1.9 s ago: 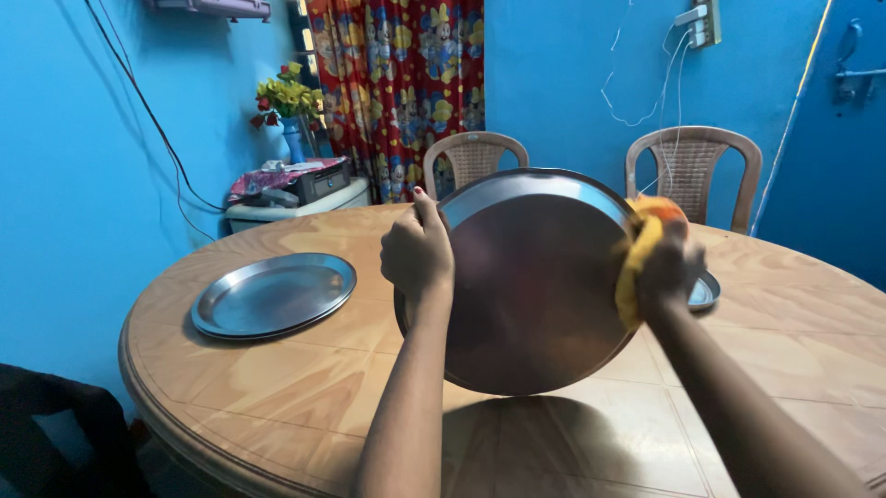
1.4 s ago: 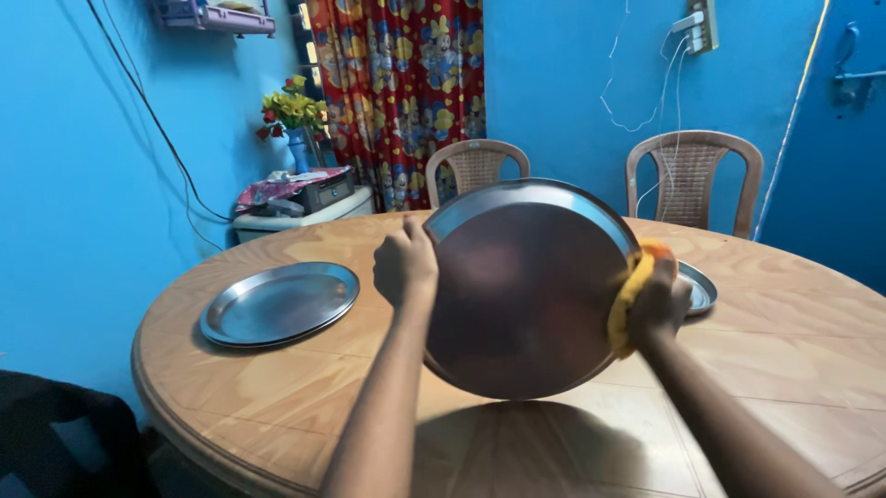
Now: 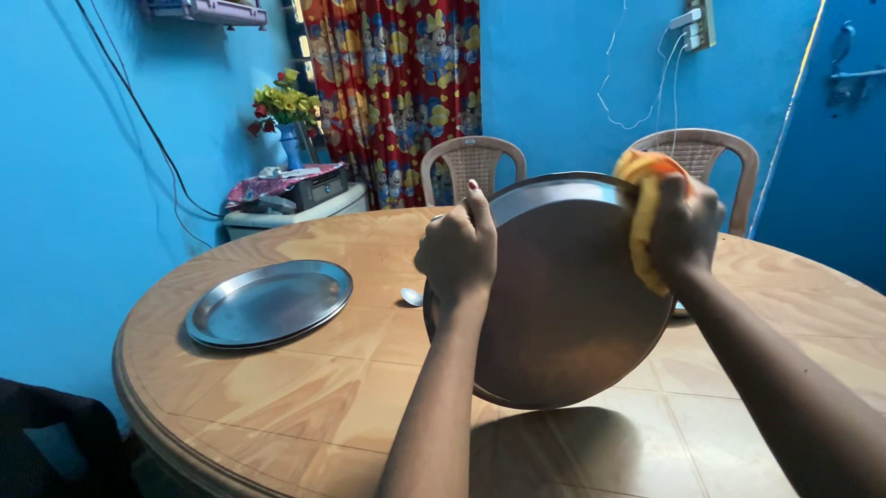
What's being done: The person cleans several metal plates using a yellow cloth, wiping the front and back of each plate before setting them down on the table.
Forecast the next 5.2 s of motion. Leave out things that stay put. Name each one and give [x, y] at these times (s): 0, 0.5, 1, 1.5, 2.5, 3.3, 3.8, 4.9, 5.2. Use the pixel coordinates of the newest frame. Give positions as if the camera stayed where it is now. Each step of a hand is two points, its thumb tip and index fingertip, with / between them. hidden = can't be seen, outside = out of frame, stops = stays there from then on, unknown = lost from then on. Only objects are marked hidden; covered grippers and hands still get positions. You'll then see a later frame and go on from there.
large round steel plate: [551, 290] [535, 292] [476, 295] [534, 293] [540, 292] [520, 289] [508, 290] [549, 288] [538, 290]
yellow cloth: [645, 210] [650, 315] [586, 339] [599, 209] [556, 159] [603, 181] [631, 261] [533, 168] [623, 189]
left hand: [470, 185]/[479, 221] [430, 197]/[443, 225] [326, 261]/[363, 279] [425, 205]/[428, 211] [494, 183]/[487, 208] [447, 194]/[448, 218] [415, 204]/[423, 219] [515, 171]/[511, 199] [469, 177]/[473, 201]
right hand: [671, 171]/[649, 169] [705, 292]/[675, 281] [636, 320]/[606, 310] [611, 165]/[590, 183] [545, 173]/[570, 154] [593, 184]/[614, 175] [639, 243]/[639, 240] [526, 185]/[560, 169] [626, 185]/[631, 181]

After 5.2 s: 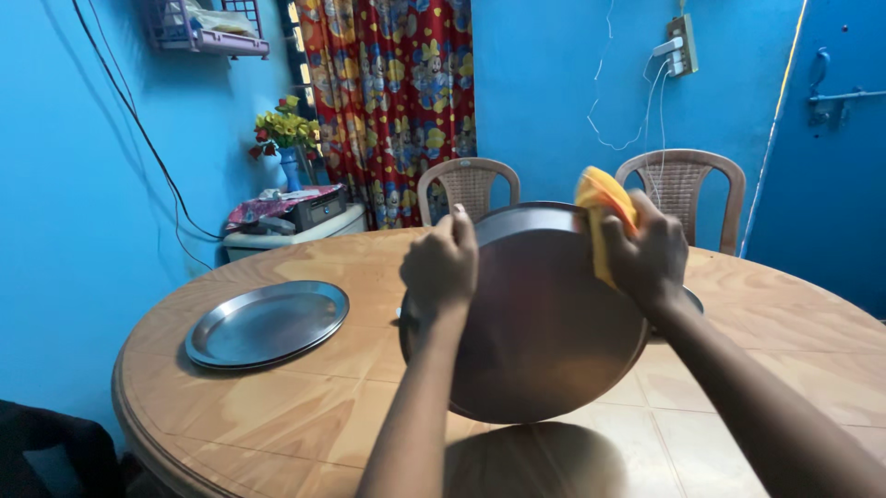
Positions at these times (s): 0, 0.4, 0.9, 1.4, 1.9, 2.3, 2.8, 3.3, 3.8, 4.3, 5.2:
large round steel plate: [526, 313] [516, 311] [477, 316] [509, 323] [524, 406] [527, 414] [528, 413] [534, 411] [529, 414] [534, 412] [523, 412]
yellow cloth: [604, 216] [638, 276] [564, 382] [641, 321] [618, 349] [525, 344] [470, 466] [569, 366] [475, 422] [553, 366] [569, 424]
left hand: [458, 207]/[463, 228] [435, 212]/[444, 235] [367, 241]/[383, 258] [388, 307]/[403, 311] [414, 368]/[431, 366] [406, 370]/[428, 376] [385, 379]/[432, 383] [405, 369]/[424, 376] [381, 374]/[423, 375] [398, 368]/[428, 375] [377, 372]/[416, 379]
right hand: [606, 213]/[612, 209] [655, 263]/[645, 260] [607, 356]/[581, 360] [680, 312]/[655, 287] [627, 313]/[642, 311] [513, 364]/[524, 342] [487, 486]/[478, 453] [567, 386]/[556, 365] [466, 469]/[450, 454] [565, 401]/[541, 379] [576, 465]/[542, 453]

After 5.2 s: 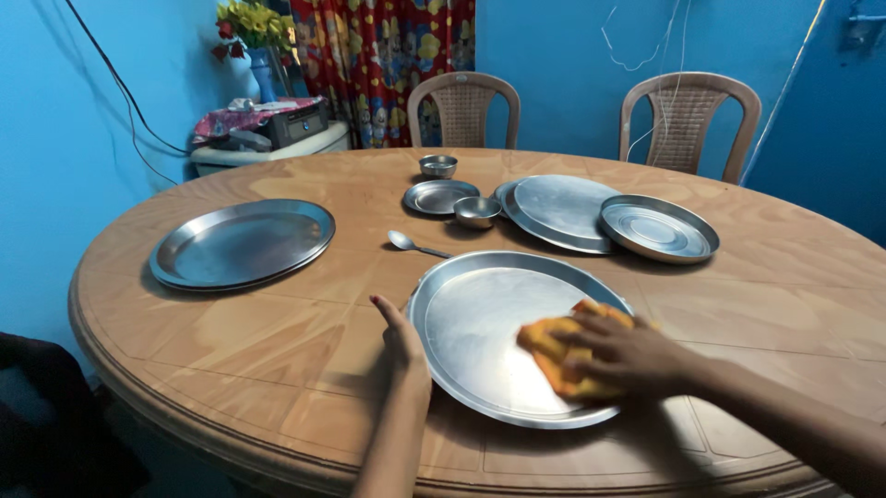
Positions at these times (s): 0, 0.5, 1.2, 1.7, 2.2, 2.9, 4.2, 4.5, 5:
yellow cloth: [570, 349] [478, 285] [458, 307] [562, 277] [572, 375] [469, 320] [470, 292] [455, 340] [564, 293]
left hand: [374, 295]/[413, 305] [385, 293]/[415, 323] [383, 293]/[421, 306] [408, 286]/[426, 300] [385, 293]/[424, 307] [377, 299]/[412, 314] [374, 303]/[408, 311] [370, 306]/[415, 307] [383, 297]/[410, 313]
right hand: [576, 387]/[541, 376] [464, 309]/[451, 290] [446, 347]/[430, 328] [543, 287]/[551, 264] [561, 411]/[539, 361] [463, 297]/[460, 266] [448, 312]/[450, 283] [470, 396]/[440, 373] [554, 327]/[542, 300]

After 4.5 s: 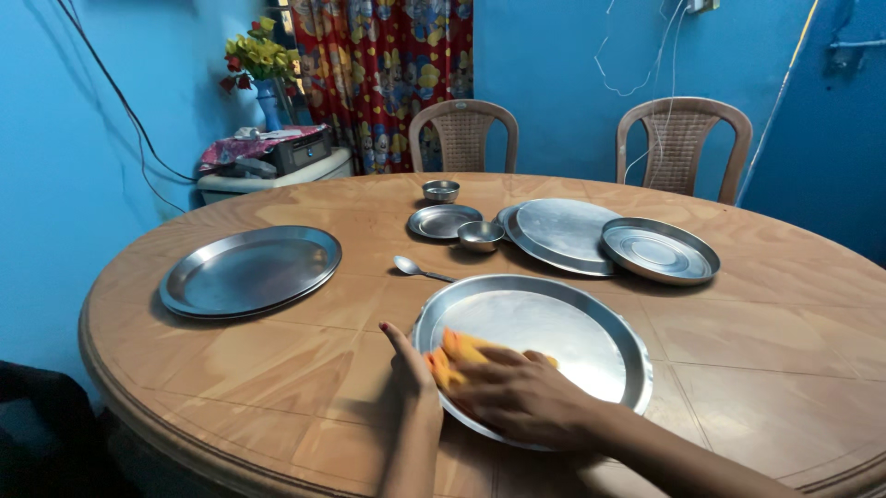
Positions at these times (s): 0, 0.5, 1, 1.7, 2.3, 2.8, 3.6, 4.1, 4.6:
large round steel plate: [532, 357] [530, 363] [535, 355] [536, 354] [546, 255] [526, 252] [503, 247] [458, 261] [445, 229]
yellow cloth: [468, 361] [574, 313] [460, 316] [575, 381] [558, 172] [542, 126] [578, 188] [517, 337] [481, 241]
left hand: [383, 327]/[426, 328] [395, 318]/[421, 334] [388, 318]/[425, 336] [398, 317]/[415, 313] [550, 197]/[510, 218] [518, 144]/[494, 181] [495, 144]/[489, 176] [404, 162]/[433, 182] [399, 172]/[459, 183]
right hand: [485, 418]/[454, 395] [564, 347]/[552, 319] [446, 354]/[435, 328] [590, 427]/[557, 404] [582, 198]/[566, 181] [545, 184]/[553, 89] [596, 144]/[594, 142] [521, 308]/[518, 315] [476, 277]/[482, 219]

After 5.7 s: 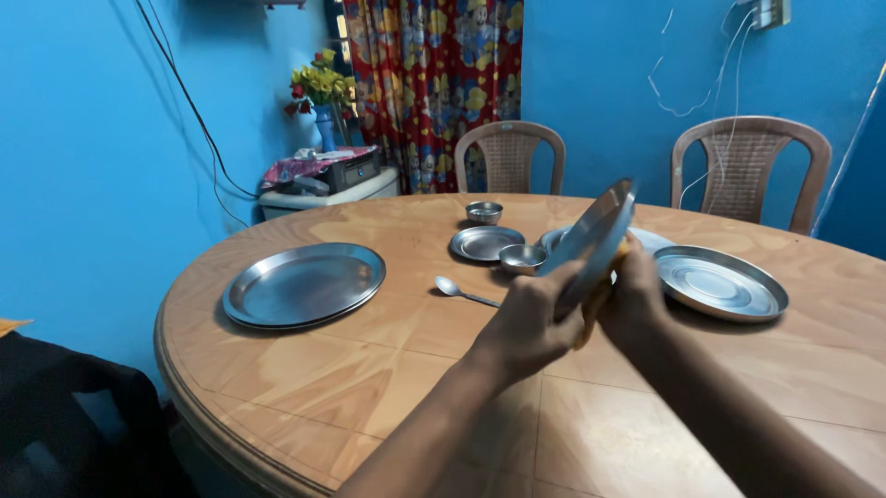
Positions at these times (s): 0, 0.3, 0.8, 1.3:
large round steel plate: [588, 249] [499, 287] [352, 289] [317, 274]
yellow cloth: [604, 288] [591, 296] [585, 310] [589, 297]
left hand: [577, 304]/[587, 265] [514, 327]/[541, 299] [380, 314]/[400, 297] [382, 294]/[366, 280]
right hand: [618, 240]/[597, 225] [612, 263]/[576, 253] [617, 284]/[584, 278] [635, 269]/[595, 265]

